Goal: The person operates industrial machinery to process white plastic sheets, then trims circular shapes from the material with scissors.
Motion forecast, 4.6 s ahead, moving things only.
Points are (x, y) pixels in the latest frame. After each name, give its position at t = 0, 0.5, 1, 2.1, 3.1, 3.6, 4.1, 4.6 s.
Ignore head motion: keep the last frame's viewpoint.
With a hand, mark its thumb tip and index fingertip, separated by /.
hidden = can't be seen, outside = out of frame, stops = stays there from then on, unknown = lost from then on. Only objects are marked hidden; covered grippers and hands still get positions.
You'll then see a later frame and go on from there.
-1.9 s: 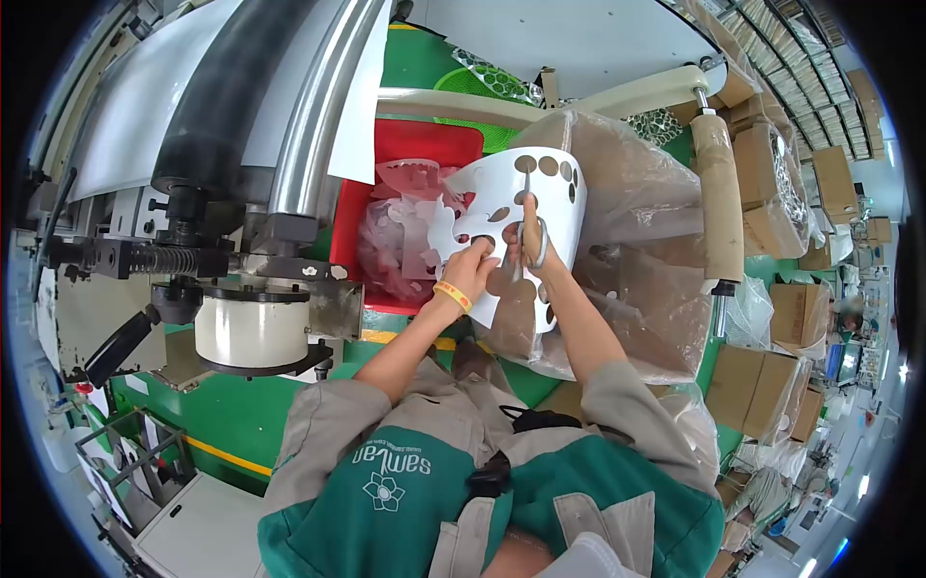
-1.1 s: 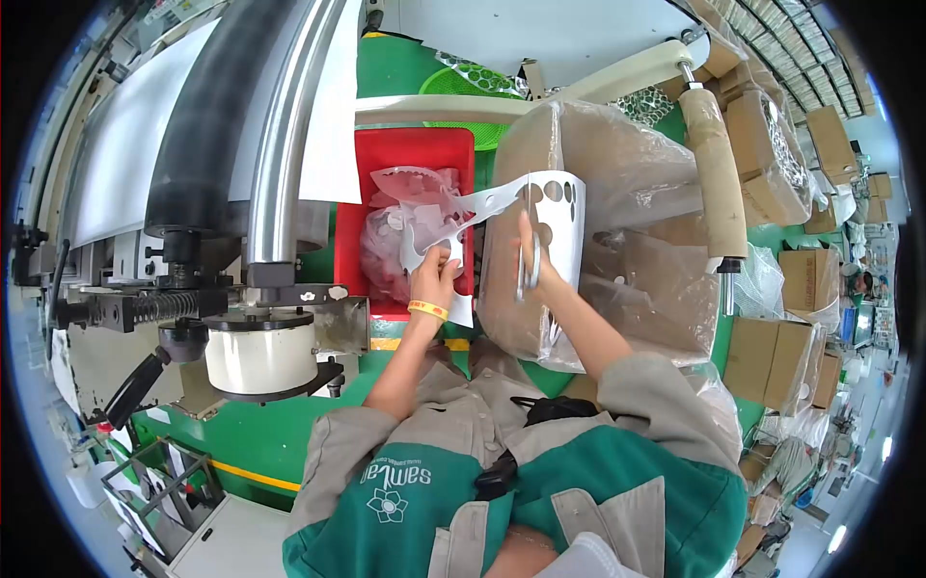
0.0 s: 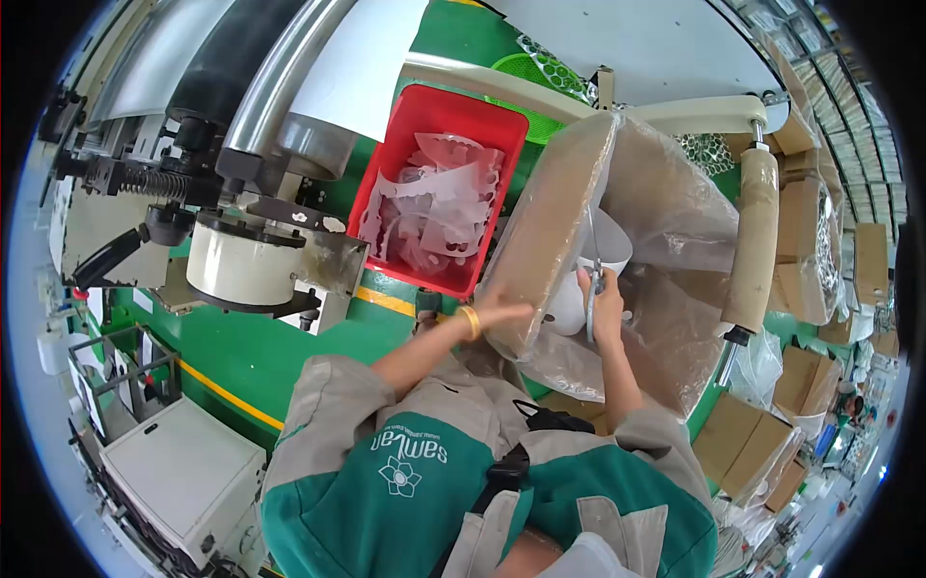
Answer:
metal scissors: (595, 282) (548, 227) (471, 176) (494, 176) (502, 158) (499, 162) (495, 167) (234, 374)
curled white sheet offcut with round holes: (590, 267) (459, 193) stops
large plastic-lined cardboard box: (615, 260) (604, 243) (566, 186) (583, 203) (584, 193) (512, 143) (522, 190) (419, 249)
left hand: (522, 309)/(501, 280) (516, 336)/(495, 330) (460, 297)/(451, 287) (465, 277)/(443, 270) (478, 279)/(457, 283) (403, 239)/(388, 241) (418, 266)/(399, 263) (179, 408)/(190, 383)
right hand: (579, 269)/(596, 267) (528, 227)/(537, 204) (456, 176)/(464, 162) (481, 165)/(486, 172) (482, 166)/(495, 154) (383, 115)/(388, 108) (465, 153)/(469, 149) (250, 415)/(218, 400)

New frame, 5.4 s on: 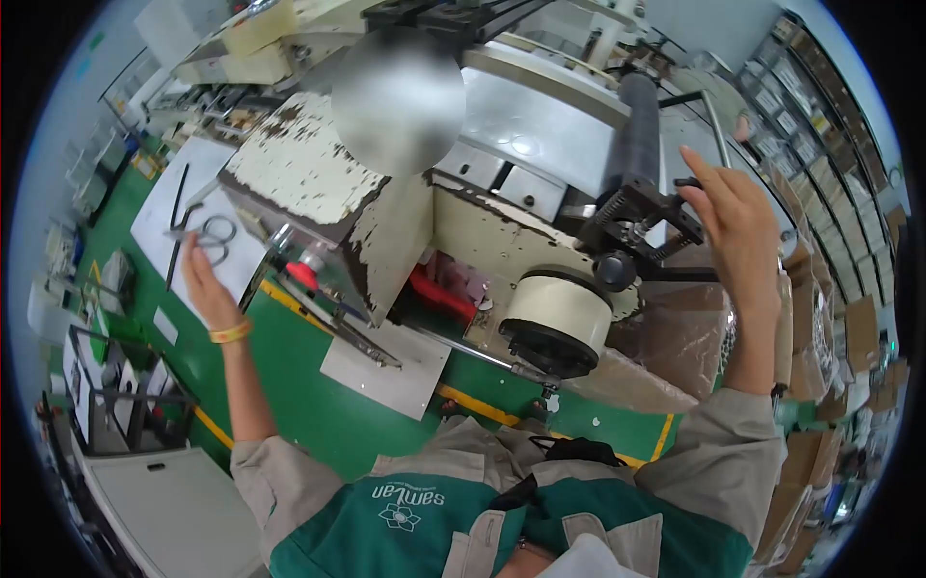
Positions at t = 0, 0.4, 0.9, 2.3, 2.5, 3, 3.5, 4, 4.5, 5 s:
long white die-cut plastic web: (650, 197) (650, 197) (650, 197) (650, 197) (650, 197) (650, 197) (660, 211) (679, 224) (668, 226) (659, 221)
left hand: (203, 254)/(194, 237) (381, 295)/(294, 275) (433, 294)/(340, 266) (780, 314)/(763, 290) (719, 333)/(711, 322) (659, 312)/(623, 304) (653, 266)/(643, 263) (676, 272)/(672, 269) (669, 264)/(662, 259) (669, 265)/(660, 266)
right hand: (696, 194)/(699, 152) (708, 192)/(705, 157) (741, 97)/(736, 87) (739, 79)/(734, 73) (715, 207)/(709, 214) (699, 426)/(694, 432) (697, 347)/(696, 345) (694, 274)/(687, 270) (677, 283)/(670, 277) (675, 267)/(662, 252)

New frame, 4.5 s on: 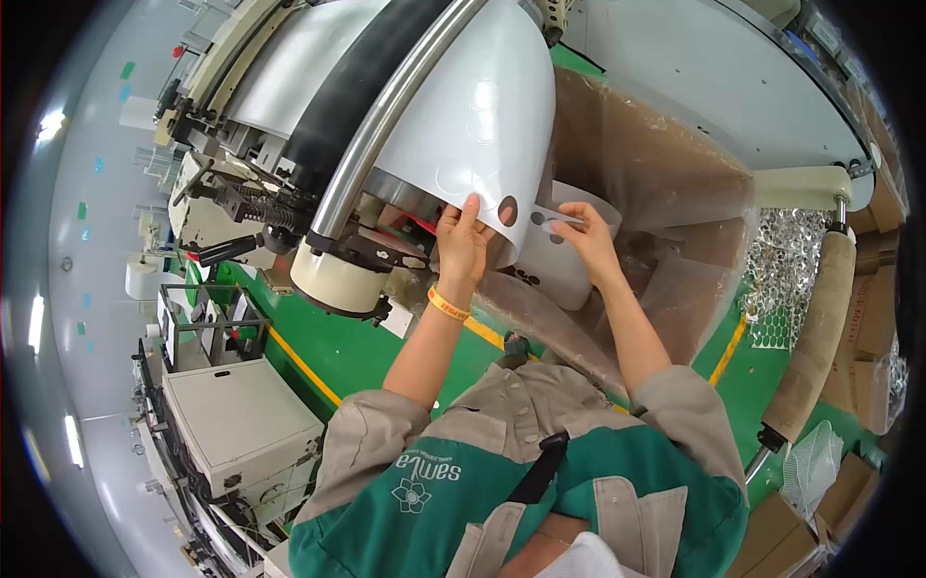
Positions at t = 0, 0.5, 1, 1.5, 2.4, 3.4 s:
long white die-cut plastic web: (485, 137) (480, 131) (492, 130) (507, 141) (506, 109) (528, 163)
left hand: (472, 194)/(477, 186) (483, 194)/(500, 195) (509, 211)/(535, 214) (498, 198)/(508, 195) (570, 188)/(564, 191) (602, 236)/(607, 236)
right hand: (554, 217)/(561, 208) (512, 195)/(527, 172) (563, 182)/(549, 179) (584, 192)/(591, 198) (557, 246)/(556, 221) (614, 213)/(621, 210)

